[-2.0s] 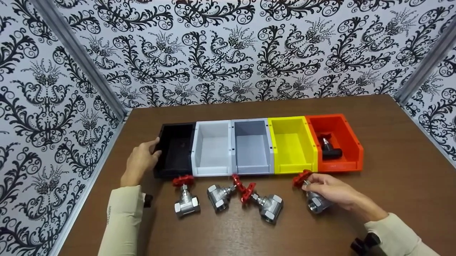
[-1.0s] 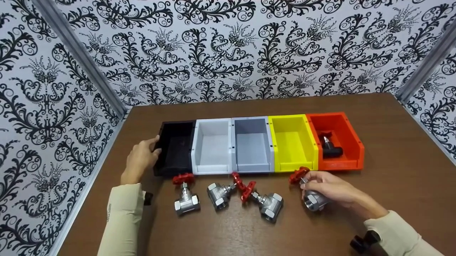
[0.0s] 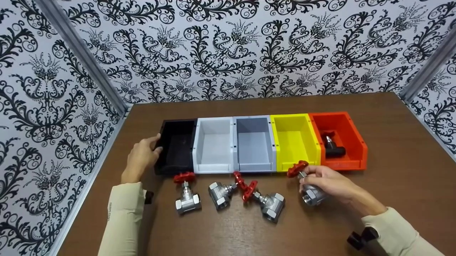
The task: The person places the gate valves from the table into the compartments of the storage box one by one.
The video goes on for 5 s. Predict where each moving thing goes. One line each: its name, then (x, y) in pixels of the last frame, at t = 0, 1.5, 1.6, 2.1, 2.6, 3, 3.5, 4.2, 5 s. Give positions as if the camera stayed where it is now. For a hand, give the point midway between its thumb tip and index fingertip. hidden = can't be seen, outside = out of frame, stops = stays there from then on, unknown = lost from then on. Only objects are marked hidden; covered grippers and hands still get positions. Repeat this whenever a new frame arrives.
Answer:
silver gate valve with red handwheel: (308, 187) (306, 175) (305, 173) (302, 165) (299, 159) (299, 154) (299, 150) (297, 146) (294, 142)
right hand: (301, 183) (300, 170) (300, 168) (298, 161) (296, 154) (296, 147) (297, 143) (295, 138) (291, 135)

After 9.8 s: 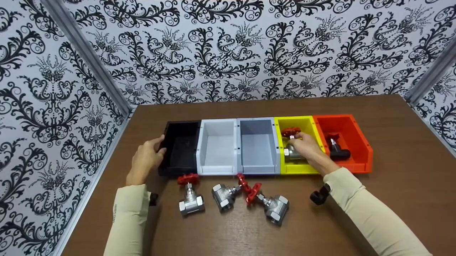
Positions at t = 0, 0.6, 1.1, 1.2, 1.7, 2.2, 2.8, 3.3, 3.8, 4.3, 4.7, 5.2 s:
right hand: (291, 142) (292, 143) (292, 143) (292, 143) (292, 142) (293, 142) (295, 142) (294, 141) (293, 142) (293, 144) (290, 148) (287, 153)

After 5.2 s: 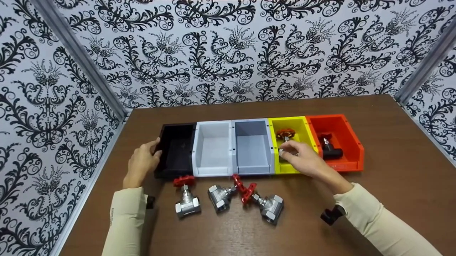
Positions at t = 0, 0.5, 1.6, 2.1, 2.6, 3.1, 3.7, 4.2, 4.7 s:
right hand: (281, 153) (275, 165) (265, 182) (264, 185) (262, 188) (261, 192) (258, 197) (259, 203) (261, 209)

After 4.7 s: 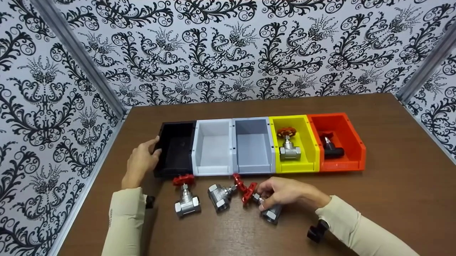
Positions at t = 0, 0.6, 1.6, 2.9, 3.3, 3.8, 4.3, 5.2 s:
silver gate valve with red handwheel: (264, 203) (267, 202) (269, 199) (266, 194) (265, 191) (264, 182) (262, 175) (257, 166)
right hand: (261, 208) (263, 206) (265, 202) (262, 195) (261, 191) (259, 179) (257, 173) (253, 164)

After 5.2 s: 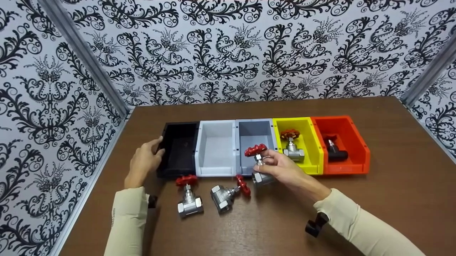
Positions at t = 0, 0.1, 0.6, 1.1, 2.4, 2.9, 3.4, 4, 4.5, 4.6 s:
silver gate valve with red handwheel: (261, 168) (260, 167) (258, 160) (255, 157) (252, 150) stops
right hand: (256, 166) (256, 164) (253, 158) (252, 154) (250, 147) (249, 146) stops

